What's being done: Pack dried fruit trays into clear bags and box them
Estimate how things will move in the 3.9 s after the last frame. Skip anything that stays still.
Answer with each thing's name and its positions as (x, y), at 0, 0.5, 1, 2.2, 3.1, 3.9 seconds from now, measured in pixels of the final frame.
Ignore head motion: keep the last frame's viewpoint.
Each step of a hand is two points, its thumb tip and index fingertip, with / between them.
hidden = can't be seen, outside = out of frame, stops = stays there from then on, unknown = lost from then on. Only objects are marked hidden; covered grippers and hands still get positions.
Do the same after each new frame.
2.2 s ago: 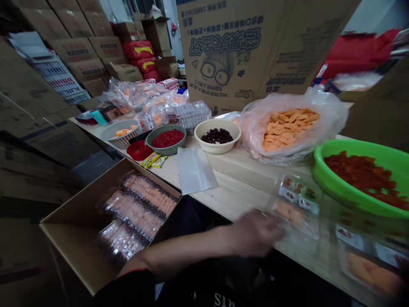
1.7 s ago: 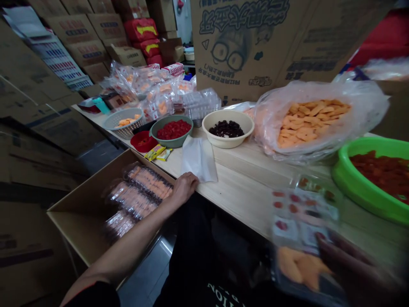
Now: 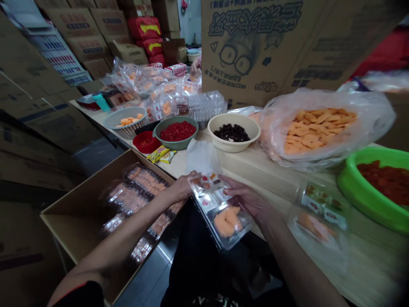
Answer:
clear tray filled with dried fruit: (219, 209) (228, 252) (252, 231) (255, 208) (261, 192) (285, 200)
single clear plastic bag: hidden (205, 164) (212, 167) (253, 191) (261, 192) (283, 203)
right hand: (224, 194)/(215, 178) (237, 226)/(225, 217) (259, 215)/(251, 204) (277, 213)/(273, 204) (259, 211)/(253, 202) (291, 216)/(284, 214)

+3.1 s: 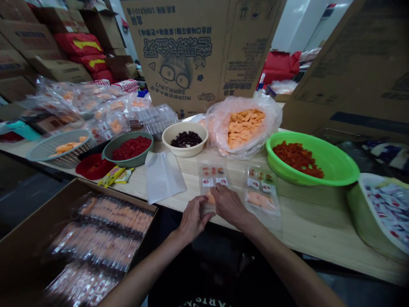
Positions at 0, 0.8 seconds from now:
clear tray filled with dried fruit: (214, 186) (228, 187)
single clear plastic bag: (214, 186) (227, 191)
left hand: (210, 213)/(207, 200) (214, 195)/(217, 195)
right hand: (216, 204)/(210, 197) (233, 199)/(229, 199)

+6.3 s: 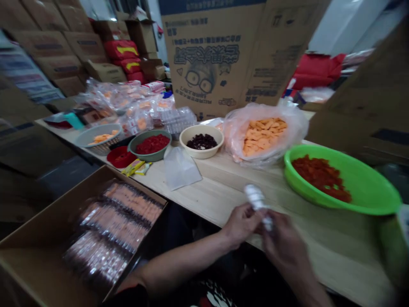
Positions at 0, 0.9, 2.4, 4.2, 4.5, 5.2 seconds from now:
stack of empty clear trays: (259, 207) (255, 212) (268, 214) hidden outside (394, 262)
empty clear plastic tray: hidden hidden hidden (286, 224) (331, 227) (331, 227)
empty clear plastic tray: hidden hidden hidden hidden (232, 188) (251, 197)
left hand: (261, 207)/(261, 208) (255, 193)/(248, 202) (272, 208)/(267, 215) (285, 246)/(280, 231) (236, 191)/(233, 181) (274, 252)/(272, 229)
right hand: (257, 223)/(256, 209) (251, 213)/(253, 203) (263, 222)/(266, 211) unknown

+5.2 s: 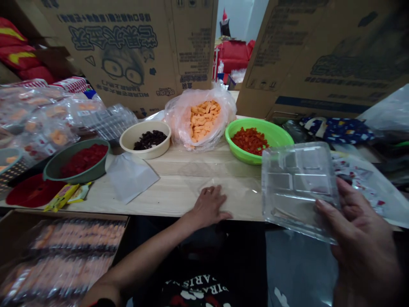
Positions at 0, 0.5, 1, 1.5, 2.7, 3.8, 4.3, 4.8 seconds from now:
stack of empty clear trays: (292, 190) (279, 177) (233, 174) (262, 172) (213, 175) (202, 185) (312, 163) (344, 156)
empty clear plastic tray: hidden hidden hidden hidden hidden (207, 181) (165, 195) (178, 184)
left hand: (230, 217)/(226, 199) (246, 182)/(245, 184) (214, 177)/(211, 178) (215, 177)/(213, 174) (217, 174)/(218, 173) (221, 182)/(217, 187) (153, 189)/(151, 193) (220, 212)/(213, 194)

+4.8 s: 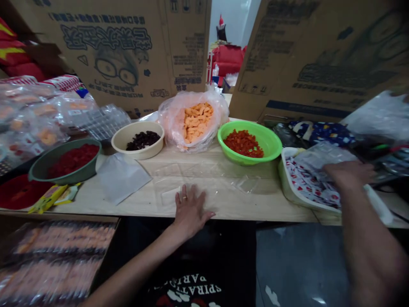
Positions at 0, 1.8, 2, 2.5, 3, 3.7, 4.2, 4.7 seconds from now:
small white and red sachet: hidden hidden hidden hidden (165, 199) (165, 199) (169, 195) (178, 190)
left hand: (210, 212)/(204, 194) (202, 182)/(202, 174) (196, 171)/(195, 167) (158, 175)/(161, 173) (152, 178)/(154, 173) (160, 184)/(163, 182) (164, 200)/(168, 202) (197, 181)/(200, 178)
right hand: (327, 155)/(333, 159) (248, 160)/(242, 156) (199, 173)/(193, 172) (185, 175)/(182, 172) (183, 186)/(174, 185) (199, 175)/(195, 174) (212, 162)/(212, 159) unknown

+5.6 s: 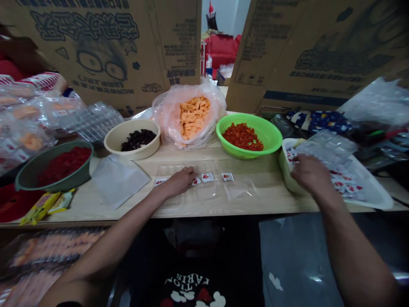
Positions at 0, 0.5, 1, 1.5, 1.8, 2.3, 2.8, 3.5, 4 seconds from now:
small white and red sachet: hidden hidden hidden (236, 194) (236, 194) (236, 194) (238, 178) (242, 175) hidden
small white and red sachet: hidden hidden hidden (247, 172) (238, 167) (238, 164) hidden hidden hidden
left hand: (192, 182)/(196, 182) (198, 185)/(197, 177) (195, 180)/(198, 177) (200, 184)/(199, 184) (208, 188)/(209, 182) (236, 198)/(231, 182) (234, 195)/(235, 197) (251, 196)/(247, 179) (249, 192)/(245, 171)
right hand: (290, 167)/(287, 161) (296, 178)/(293, 176) (308, 172)/(306, 173) (255, 171)/(251, 166) (254, 177)/(246, 164) (241, 168)/(234, 165) (242, 187)/(235, 175) (306, 160)/(306, 154) (234, 140)/(233, 131)

